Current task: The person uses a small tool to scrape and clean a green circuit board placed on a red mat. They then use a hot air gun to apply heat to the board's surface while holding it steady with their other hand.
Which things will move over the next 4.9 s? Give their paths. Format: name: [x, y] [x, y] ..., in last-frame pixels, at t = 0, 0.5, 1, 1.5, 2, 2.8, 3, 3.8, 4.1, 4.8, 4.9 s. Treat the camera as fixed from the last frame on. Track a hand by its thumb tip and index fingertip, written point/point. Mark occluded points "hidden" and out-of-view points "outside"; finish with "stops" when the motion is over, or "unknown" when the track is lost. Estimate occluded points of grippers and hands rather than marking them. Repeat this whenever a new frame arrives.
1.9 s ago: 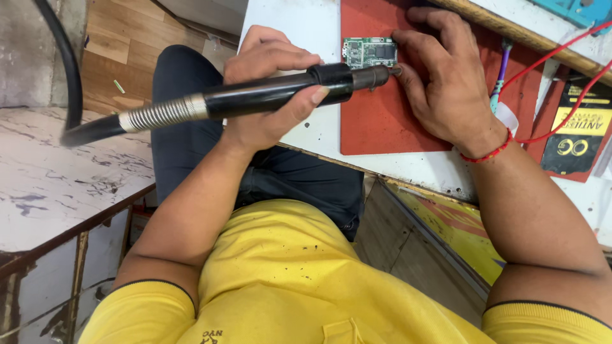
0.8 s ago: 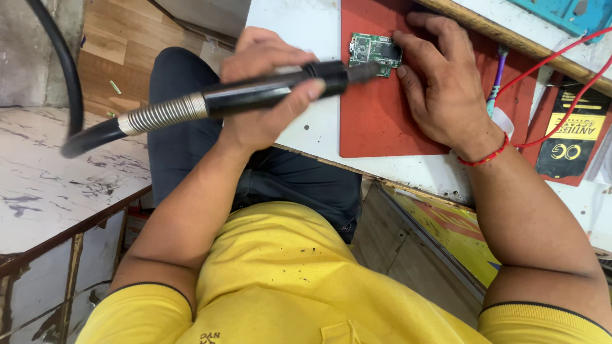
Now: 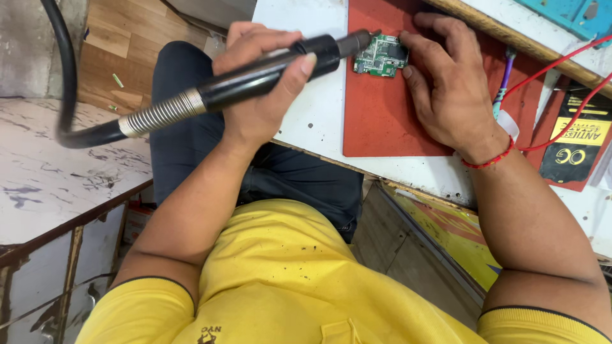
black hot air gun: [256, 77] [250, 72] [254, 73] [260, 79] [268, 85] [244, 88] [247, 88] [254, 100] [254, 98] [257, 88] [261, 88]
left hand: [316, 75]/[304, 51] [312, 66]/[298, 42] [312, 64]/[300, 42] [314, 70]/[304, 48] [321, 72]/[310, 49] [301, 72]/[287, 54] [305, 82]/[294, 61] [307, 85]/[295, 60] [305, 83]/[292, 58] [312, 85]/[301, 59] [316, 80]/[303, 53]
right hand: [408, 72]/[408, 42] [409, 71]/[408, 40] [408, 71]/[407, 40] [406, 72]/[410, 31] [399, 74]/[406, 33] [401, 77]/[404, 34] [401, 76]/[407, 33] [400, 78]/[410, 37] [400, 80]/[408, 38] [405, 74]/[417, 29] [407, 74]/[414, 32]

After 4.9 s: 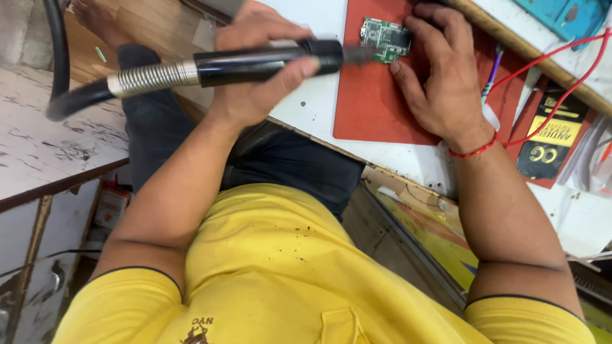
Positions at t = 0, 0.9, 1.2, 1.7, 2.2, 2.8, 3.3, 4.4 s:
black hot air gun: [256, 64] [249, 62] [265, 78] [259, 73] [254, 64] [245, 63] [254, 74] [252, 72]
small green circuit board: [385, 41] [372, 50] [373, 50] [373, 55] [377, 56] [383, 50] [388, 47] [379, 51]
left hand: [312, 61]/[302, 33] [310, 62]/[298, 34] [322, 80]/[314, 51] [318, 77]/[308, 43] [314, 67]/[303, 40] [304, 60]/[292, 37] [311, 68]/[299, 42] [309, 74]/[301, 45]
right hand: [399, 68]/[409, 26] [402, 71]/[407, 36] [395, 67]/[399, 39] [397, 73]/[401, 43] [402, 70]/[406, 42] [392, 76]/[403, 35] [398, 73]/[410, 34] [392, 76]/[403, 36]

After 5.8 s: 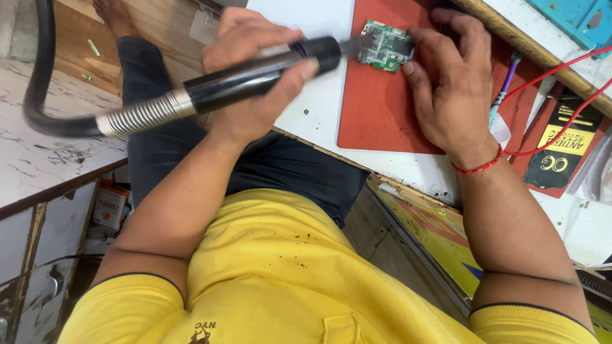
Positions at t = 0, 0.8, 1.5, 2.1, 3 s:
black hot air gun: [252, 77] [256, 86] [248, 85] [244, 88] [240, 84]
small green circuit board: [386, 47] [391, 46] [392, 45] [391, 46] [368, 55]
left hand: [312, 72]/[297, 42] [313, 81]/[303, 49] [313, 82]/[298, 50] [304, 88]/[299, 59] [290, 83]/[280, 55]
right hand: [409, 68]/[416, 38] [414, 63]/[420, 35] [408, 74]/[419, 30] [405, 72]/[427, 30] [395, 73]/[404, 41]

